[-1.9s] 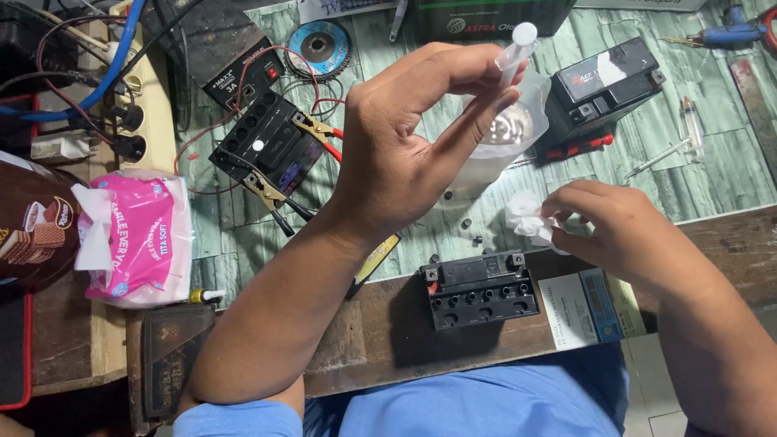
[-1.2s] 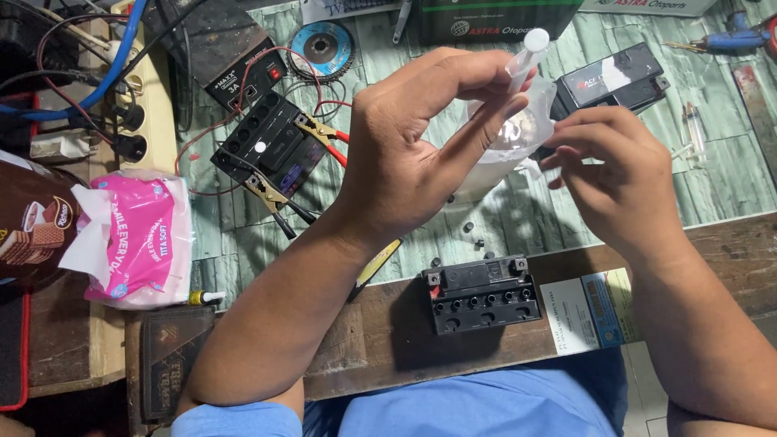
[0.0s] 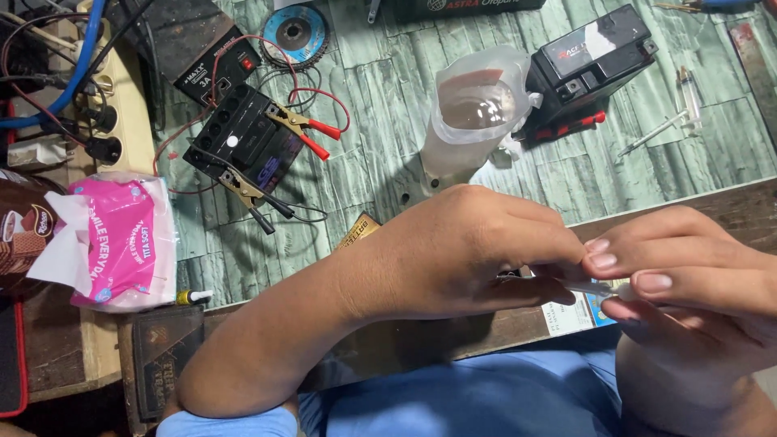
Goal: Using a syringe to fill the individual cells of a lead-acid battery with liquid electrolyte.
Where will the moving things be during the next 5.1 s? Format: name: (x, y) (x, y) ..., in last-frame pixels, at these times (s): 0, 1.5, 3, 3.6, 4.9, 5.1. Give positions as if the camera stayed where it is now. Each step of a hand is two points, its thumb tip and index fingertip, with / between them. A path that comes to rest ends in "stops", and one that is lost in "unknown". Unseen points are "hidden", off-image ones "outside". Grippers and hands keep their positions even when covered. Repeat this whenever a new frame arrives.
clear plastic syringe with white plunger: (583, 288) (550, 264) (556, 262) stops
left hand: (573, 299)/(578, 283) (541, 271)/(551, 261) (536, 279)/(529, 269) (540, 280)/(531, 269) (540, 279)/(536, 272) (534, 276)/(532, 269)
right hand: (608, 297)/(640, 285) (572, 276)/(564, 264) (589, 268)/(589, 269) (617, 266)/(610, 265) (621, 261)/(630, 252) (581, 263)/(623, 247)

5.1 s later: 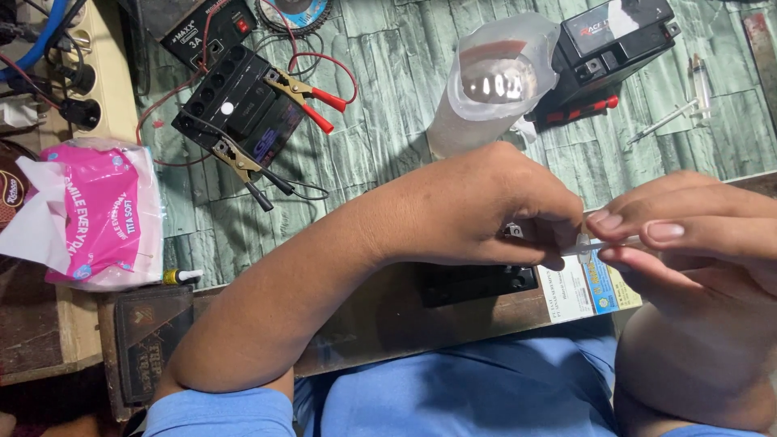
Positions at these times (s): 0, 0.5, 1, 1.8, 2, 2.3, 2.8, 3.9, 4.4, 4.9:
left hand: (555, 261)/(555, 254) (506, 237)/(526, 236) (501, 234)/(510, 225) (482, 274)/(445, 245) (506, 242)/(483, 220) (565, 252)/(583, 246) (550, 250)/(571, 247) (551, 267)/(562, 255) stops
right hand: (602, 249)/(654, 233) (611, 243)/(655, 239) (670, 297)/(670, 237) (636, 249)/(681, 233) (631, 246)/(674, 241) (630, 251)/(671, 241) (621, 243)/(673, 236) (659, 248)/(672, 253) (670, 261)/(697, 244) (698, 242)/(706, 244)

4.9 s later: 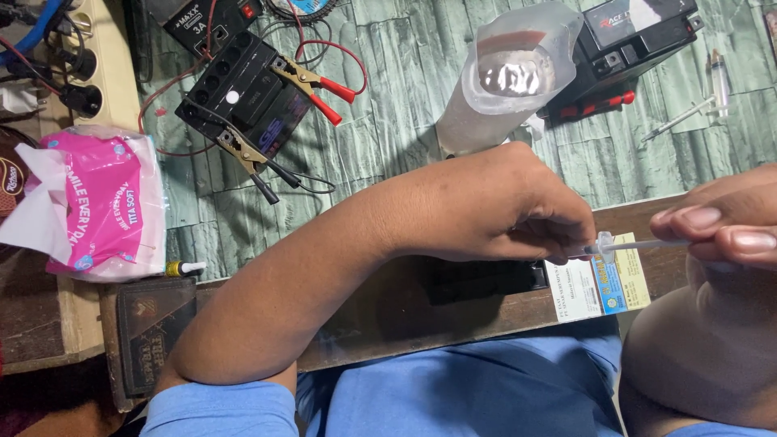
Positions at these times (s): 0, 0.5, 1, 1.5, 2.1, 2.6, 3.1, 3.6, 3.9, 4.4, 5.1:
clear plastic syringe with white plunger: (603, 248) (604, 248) (608, 249) (605, 249) (609, 244) (674, 133) outside outside outside outside outside
left hand: (570, 263)/(581, 258) (570, 261)/(570, 256) (573, 261)/(574, 257) (572, 262)/(572, 259) (569, 260)/(578, 257) (601, 187)/(608, 154) (589, 52)/(607, 5) (550, 24)/outside (540, 17)/outside (538, 21)/outside (541, 19)/outside
right hand: (718, 243)/(726, 245) (736, 235)/(738, 250) (733, 209)/(714, 225) (755, 219)/(733, 248) (760, 229)/(750, 219) (623, 164)/(685, 72) unknown

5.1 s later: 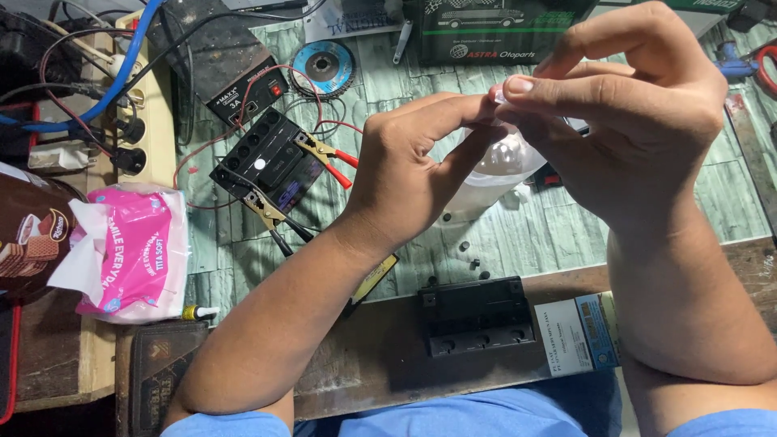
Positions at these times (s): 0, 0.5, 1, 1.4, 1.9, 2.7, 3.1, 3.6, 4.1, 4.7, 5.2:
clear plastic syringe with white plunger: (499, 97) (579, 205) (606, 328) (590, 322) (540, 320) (536, 315) stops
left hand: (506, 127)/(512, 110) (568, 213)/(580, 193) (589, 348)/(608, 334) (575, 342)/(585, 329) (536, 326)/(521, 319) (518, 316)/(508, 306) (513, 317)/(509, 311) (511, 315)/(513, 315) (510, 315)/(518, 318) (510, 316)/(508, 311) (511, 316)/(509, 311)
right hand: (497, 95)/(515, 87) (600, 246)/(623, 235) (631, 330)/(667, 326) (604, 327)/(625, 319) (551, 325)/(561, 319) (544, 322)/(557, 315) (552, 320)/(564, 318) (565, 325)/(576, 316) (574, 327)/(589, 323) (577, 322)/(607, 327) (589, 320)/(615, 327)

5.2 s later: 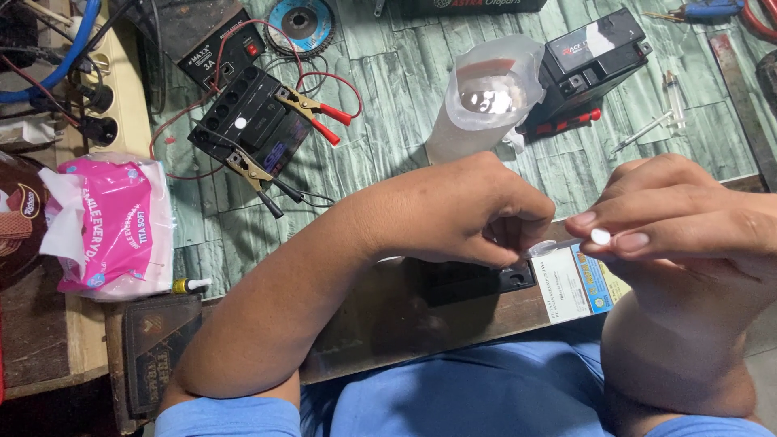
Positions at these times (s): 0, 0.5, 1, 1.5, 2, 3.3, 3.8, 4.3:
right hand: (591, 248)/(617, 251) (598, 250)/(622, 251) (604, 244)/(640, 252) (603, 240)/(643, 249) (605, 240)/(644, 250) (607, 236)/(633, 249) (611, 236)/(623, 245) (609, 237)/(628, 244)

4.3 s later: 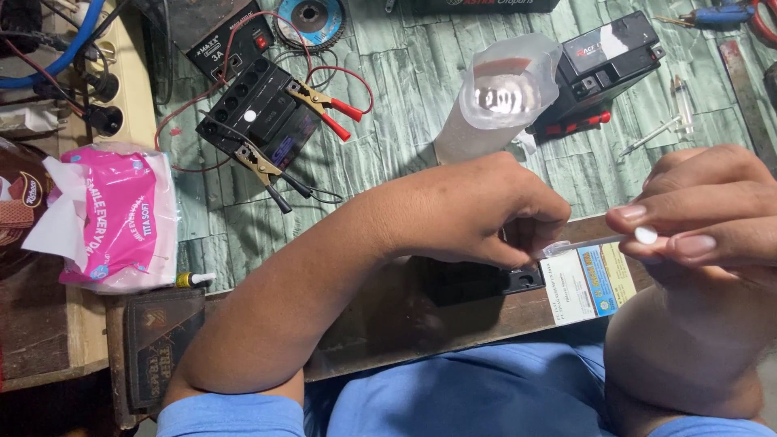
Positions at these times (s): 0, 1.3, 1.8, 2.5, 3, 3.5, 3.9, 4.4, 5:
clear plastic syringe with white plunger: (556, 249) (592, 240) (593, 149) outside (586, 0) (561, 3) (555, 3) (554, 4) (538, 7)
left hand: (518, 257)/(523, 255) (550, 256)/(554, 247) (575, 181)/(590, 150) (547, 43)/(553, 1) (543, 43)/(558, 27) (536, 55)/(550, 26) (532, 44)/(545, 18) (533, 44)/(546, 12) (534, 38)/(548, 12)
right hand: (624, 239)/(643, 246) (749, 253)/(710, 220) unknown

